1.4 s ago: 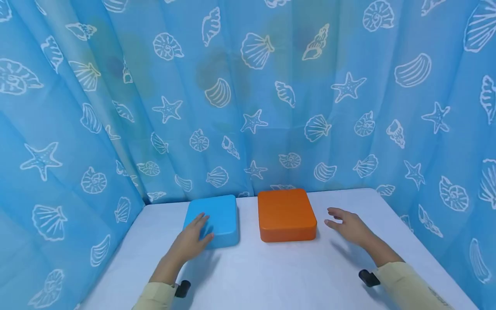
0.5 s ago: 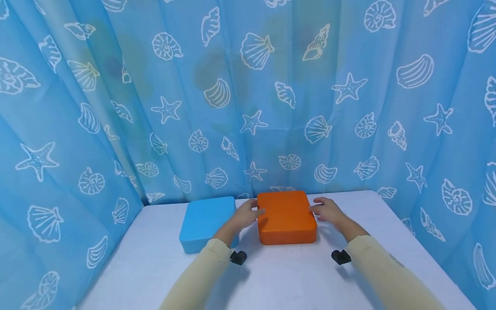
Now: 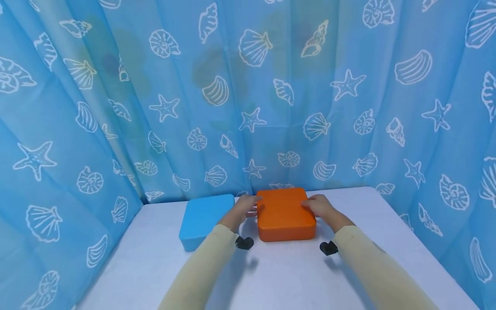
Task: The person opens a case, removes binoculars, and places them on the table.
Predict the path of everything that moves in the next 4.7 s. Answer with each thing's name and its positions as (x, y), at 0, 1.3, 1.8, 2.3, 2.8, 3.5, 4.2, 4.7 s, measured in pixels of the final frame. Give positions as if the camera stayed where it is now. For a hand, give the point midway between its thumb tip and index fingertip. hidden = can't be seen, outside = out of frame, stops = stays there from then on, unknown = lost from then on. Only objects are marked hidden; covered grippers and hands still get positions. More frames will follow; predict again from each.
orange square lid: (285, 209) (285, 208) (285, 208) (288, 217) (290, 233) (295, 259) (298, 277) (299, 283)
left hand: (261, 196) (261, 204) (260, 203) (261, 211) (261, 225) (262, 248) (264, 268) (265, 275)
right hand: (307, 199) (307, 197) (308, 198) (312, 201) (315, 215) (320, 239) (326, 257) (329, 268)

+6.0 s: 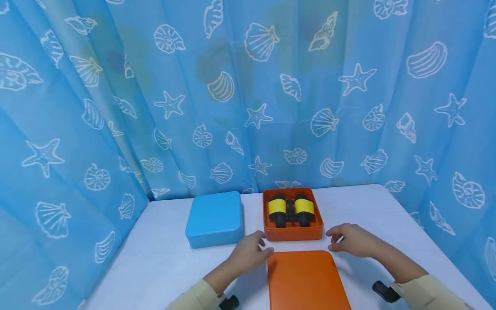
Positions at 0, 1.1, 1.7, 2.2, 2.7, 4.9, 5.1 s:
yellow and black binoculars: (291, 210) (286, 211) (286, 210) (286, 209) (287, 197) hidden (351, 207)
left hand: (274, 241) (275, 212) stops
right hand: (326, 240) (289, 208) (290, 205) (290, 206) (292, 195) unknown

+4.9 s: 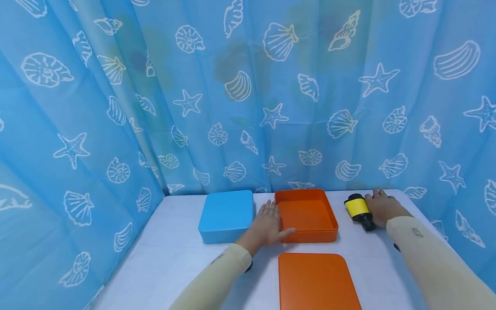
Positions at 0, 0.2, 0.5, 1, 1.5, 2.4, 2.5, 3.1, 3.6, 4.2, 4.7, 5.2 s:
left hand: (289, 215) (289, 214) (290, 214) (290, 223) (283, 253) (289, 284) (288, 283) (240, 240) (205, 214) (203, 209) stops

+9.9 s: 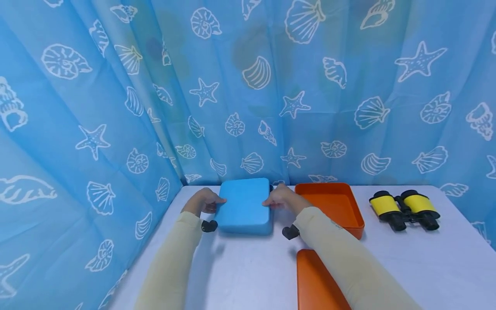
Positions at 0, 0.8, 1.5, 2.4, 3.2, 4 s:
blue square lid: (243, 202) (236, 225) (229, 256) (231, 277) stops
left hand: (226, 199) (219, 215) (210, 241) (212, 262) (212, 263) (216, 240)
right hand: (272, 194) (268, 214) (266, 239) (268, 262) (268, 265) (273, 251)

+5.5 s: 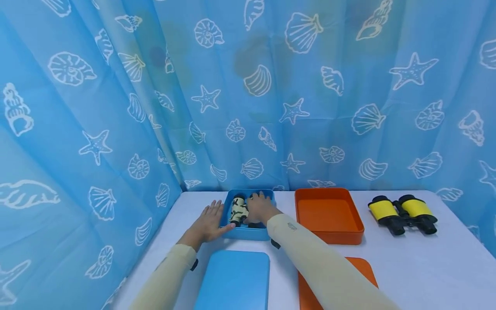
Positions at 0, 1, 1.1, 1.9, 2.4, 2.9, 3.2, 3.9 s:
camouflage binoculars: (246, 211) (247, 205) (248, 204) (281, 205) (312, 215) (344, 225) (365, 238) (414, 260)
right hand: (250, 208) (249, 200) (250, 199) (284, 200) (314, 214) (347, 220) (366, 231) (408, 255)

